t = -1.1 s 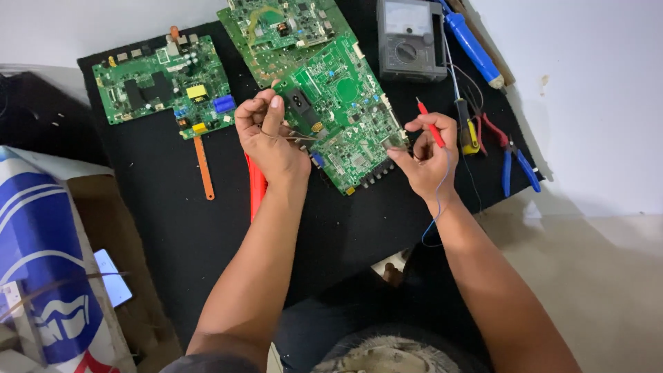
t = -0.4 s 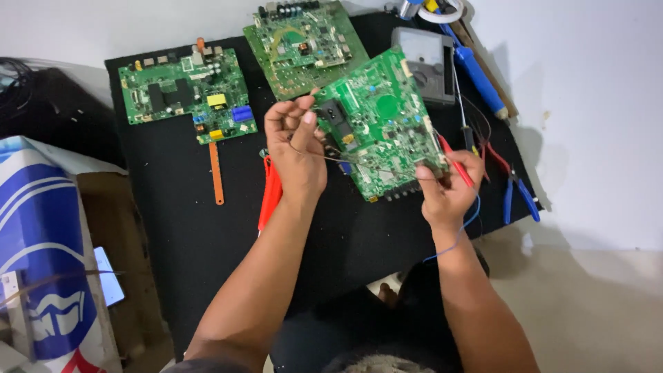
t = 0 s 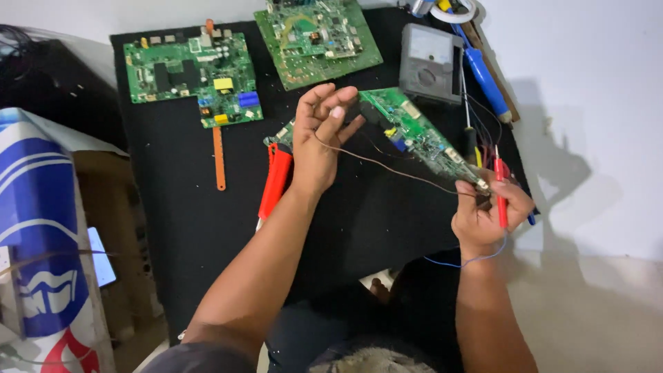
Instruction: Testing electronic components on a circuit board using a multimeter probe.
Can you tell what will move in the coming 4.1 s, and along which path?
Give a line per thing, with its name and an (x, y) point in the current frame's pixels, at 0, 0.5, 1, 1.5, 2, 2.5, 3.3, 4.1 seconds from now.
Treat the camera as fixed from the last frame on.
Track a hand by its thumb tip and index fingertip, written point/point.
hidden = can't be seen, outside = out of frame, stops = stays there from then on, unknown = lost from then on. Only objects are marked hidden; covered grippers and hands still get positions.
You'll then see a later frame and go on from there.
green square circuit board: (420, 137) (397, 170) (398, 178) (398, 183) (396, 182) (396, 182) (376, 165) (382, 160)
red multimeter probe: (500, 190) (467, 212) (455, 229) (413, 237) (447, 216) (469, 200) (462, 177) (460, 182)
left hand: (340, 109)/(329, 87) (362, 128)/(349, 99) (358, 130)/(359, 116) (395, 160)/(379, 139) (351, 118)/(358, 104) (341, 116)/(357, 113) (341, 117)/(338, 94) (340, 111)/(349, 97)
right hand: (460, 183)/(496, 187) (425, 216)/(460, 207) (421, 228)/(441, 231) (393, 238)/(401, 238) (419, 217)/(436, 210) (437, 200)/(459, 191) (449, 172)/(457, 168) (462, 180)/(458, 164)

